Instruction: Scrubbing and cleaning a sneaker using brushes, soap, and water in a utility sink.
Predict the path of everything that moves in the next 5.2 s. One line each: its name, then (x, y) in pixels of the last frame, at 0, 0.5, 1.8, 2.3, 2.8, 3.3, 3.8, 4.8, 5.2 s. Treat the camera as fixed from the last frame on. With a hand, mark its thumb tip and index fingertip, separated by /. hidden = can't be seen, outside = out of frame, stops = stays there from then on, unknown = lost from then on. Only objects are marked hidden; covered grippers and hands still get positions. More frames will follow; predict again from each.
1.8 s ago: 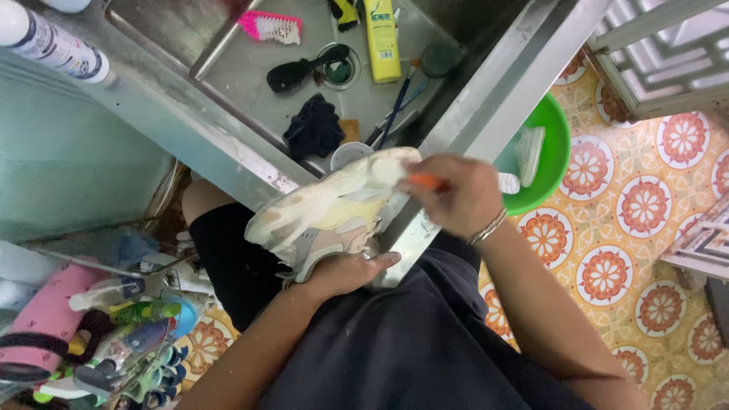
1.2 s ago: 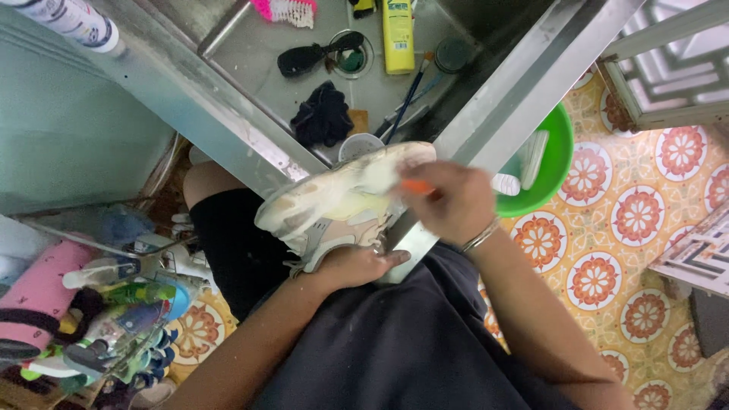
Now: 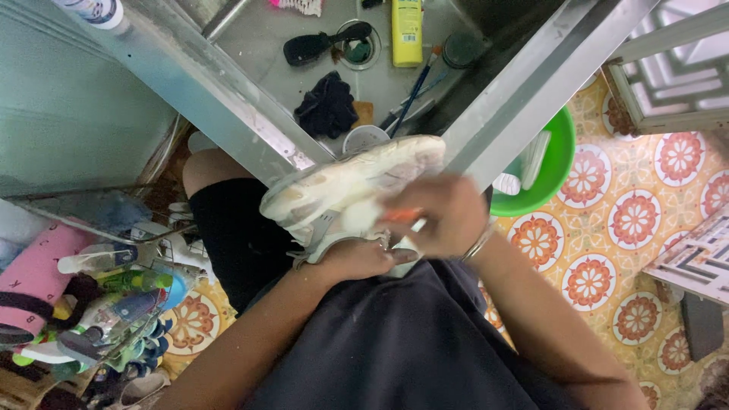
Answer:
cream and yellow sneaker: (347, 194) (349, 200) (350, 193) (348, 195) (350, 195) (350, 191) (350, 189) (356, 182) (356, 180)
orange-handled brush with white head: (382, 216) (409, 199) (381, 249) (409, 214) (409, 217) (380, 248) (382, 245) (410, 229) (417, 219)
left hand: (412, 257)/(408, 221) (416, 264)/(409, 208) (410, 265)/(406, 218) (411, 266)/(395, 198) (411, 269)/(399, 210) (409, 265)/(401, 211) (394, 259)/(400, 216) (403, 248)/(402, 213) (402, 252)/(398, 210)
right hand: (391, 215)/(392, 197) (395, 223)/(403, 205) (388, 248)/(396, 225) (402, 230)/(407, 207) (400, 239)/(408, 222) (389, 252)/(383, 240) (389, 244)/(399, 226) (406, 229)/(419, 213) (402, 242)/(410, 224)

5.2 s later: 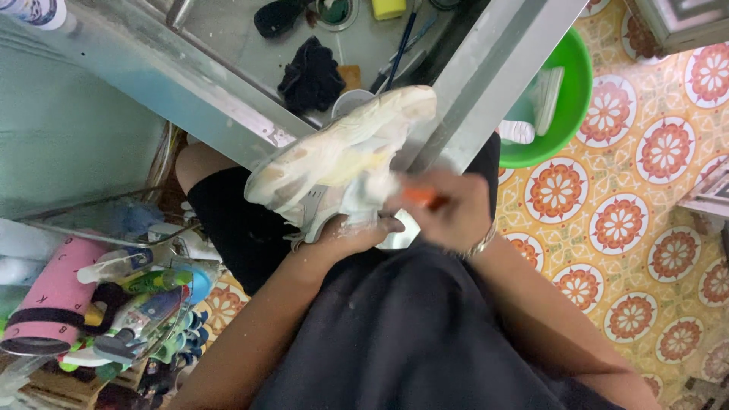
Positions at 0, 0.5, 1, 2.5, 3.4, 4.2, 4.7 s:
orange-handled brush with white head: (401, 191) (396, 202) (376, 226) hidden hidden hidden hidden
white brush with dark bristles: hidden hidden hidden (462, 142) (442, 139) (439, 135) (437, 135)
left hand: (398, 228)/(387, 184) (396, 236)/(392, 196) (397, 233)/(386, 185) (408, 217)/(391, 175) (401, 222)/(393, 186) (391, 220)/(390, 182) (393, 222)/(391, 163)
right hand: (388, 218)/(394, 198) (384, 225)/(393, 201) (377, 234)/(382, 213) (451, 153)/(411, 158) (395, 145)/(394, 150) stops

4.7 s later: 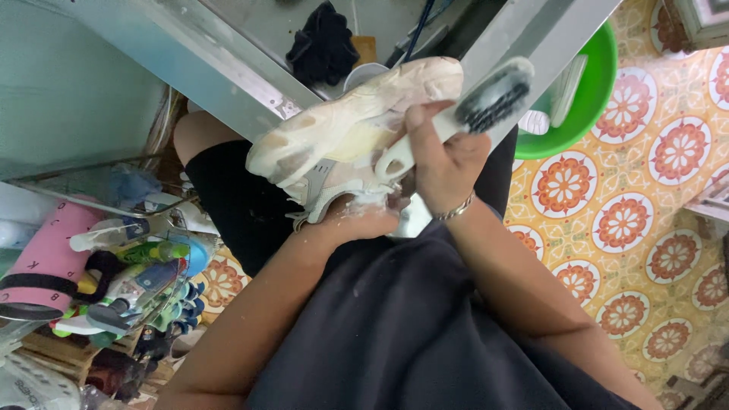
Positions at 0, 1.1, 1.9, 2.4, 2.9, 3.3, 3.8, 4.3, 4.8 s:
cream and yellow sneaker: (349, 137) (350, 137) (348, 139) (344, 138) (295, 95) (273, 117) (279, 127) (334, 159) (337, 170)
orange-handled brush with white head: hidden hidden hidden hidden (454, 75) (416, 77) (378, 79) (416, 107) (431, 111)
white brush with dark bristles: (458, 118) (529, 119) (487, 219) (457, 230) hidden hidden hidden hidden hidden
left hand: (401, 207)/(403, 146) (397, 206)/(391, 169) (400, 201)/(399, 172) (394, 201)/(395, 174) (214, 148)/(270, 105) (181, 144)/(256, 106) (196, 148)/(261, 113) (264, 157)/(332, 139) (271, 161)/(329, 143)
right hand: (409, 125)/(408, 127) (479, 109)/(475, 111) (436, 205)/(427, 197) (434, 237)/(431, 219) (450, 118)/(464, 63) (375, 121)/(362, 112) (375, 90)/(372, 77) (414, 116)/(427, 95) (412, 141)/(420, 126)

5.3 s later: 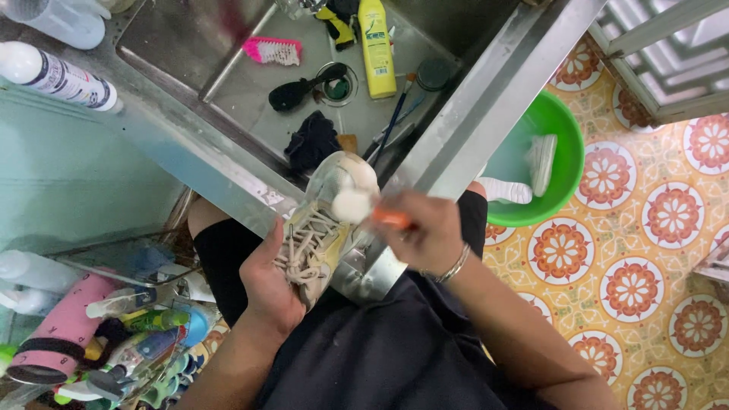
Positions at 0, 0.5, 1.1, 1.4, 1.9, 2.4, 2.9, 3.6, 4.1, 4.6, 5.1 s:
cream and yellow sneaker: (322, 228) (323, 226) (321, 216) (322, 223) (319, 201) (314, 189) (297, 190) (288, 191) (277, 184) (289, 188) (290, 187)
orange-handled brush with white head: (375, 213) (371, 210) (344, 213) (342, 215) (373, 196) (374, 182) (327, 240) (355, 168) (294, 248) (311, 188) (327, 204)
left hand: (273, 216)/(320, 205) (275, 218)/(321, 207) (245, 219)/(314, 202) (243, 225)/(311, 207) (252, 211)/(332, 192) (211, 198)/(301, 172) (182, 195)/(284, 164) (184, 180)/(289, 162) (168, 172)/(266, 146) (188, 172)/(287, 151) (181, 189)/(297, 165)
right hand: (368, 224)/(378, 207) (382, 204)/(392, 191) (352, 213)/(359, 199) (348, 217)/(353, 199) (378, 197)/(385, 186) (360, 205)/(367, 190) (327, 245)/(333, 229) (355, 192)/(355, 186) (305, 244)/(300, 224) (308, 197)/(317, 175) (327, 233)/(326, 212)

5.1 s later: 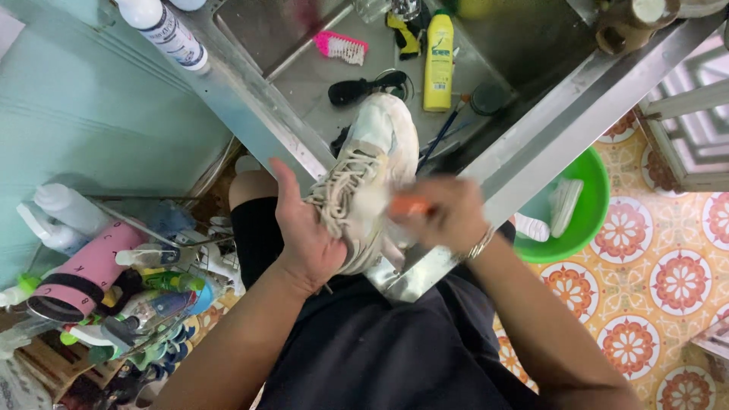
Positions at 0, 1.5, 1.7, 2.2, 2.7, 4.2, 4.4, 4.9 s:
cream and yellow sneaker: (364, 182) (353, 172) (350, 170) (345, 175) (346, 162) (360, 182) stops
orange-handled brush with white head: (390, 205) (346, 246) (339, 233) (370, 196) (335, 263) (381, 224) (397, 189) (429, 163)
left hand: (267, 163)/(372, 162) (276, 127)/(360, 134) (272, 127)/(349, 130) (258, 132)/(337, 123) (259, 128)/(337, 118) (262, 158)/(350, 145) (268, 162)/(359, 155) (273, 165)/(368, 161)
right hand: (385, 232)/(387, 213) (352, 260)/(350, 247) (350, 233)/(351, 219) (364, 218)/(364, 208) (342, 269)/(339, 254) (377, 228)/(386, 213) (403, 182)/(414, 175) (412, 172)/(427, 164)

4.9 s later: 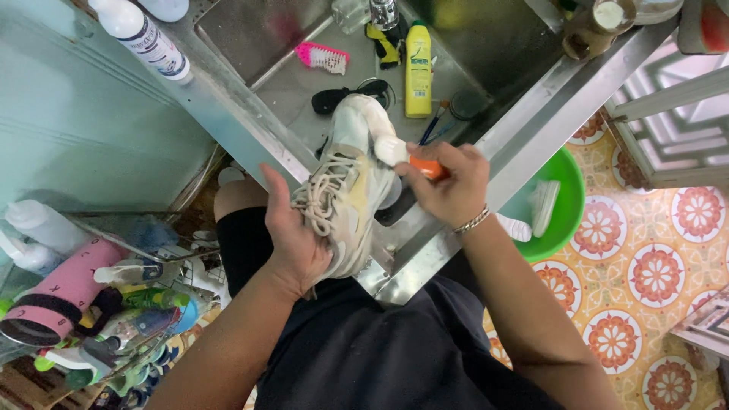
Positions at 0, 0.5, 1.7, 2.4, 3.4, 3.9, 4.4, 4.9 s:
cream and yellow sneaker: (346, 186) (341, 182) (323, 159) (350, 169) (356, 173) (351, 203) (350, 217) (348, 223)
orange-handled brush with white head: (411, 162) (400, 165) (432, 160) (393, 178) (388, 183) (427, 197) (398, 238) (428, 192)
left hand: (255, 168)/(351, 162) (251, 166)/(346, 157) (241, 160)/(331, 143) (275, 150)/(363, 146) (282, 166)/(367, 161) (335, 248)/(378, 219) (404, 293)/(400, 234) (403, 296)/(390, 225)
right hand: (395, 172)/(409, 163) (394, 173)/(405, 161) (439, 179)/(430, 161) (384, 186)/(397, 176) (381, 199)/(390, 187) (421, 209)/(427, 199) (405, 237)/(418, 223) (418, 205)/(428, 198)

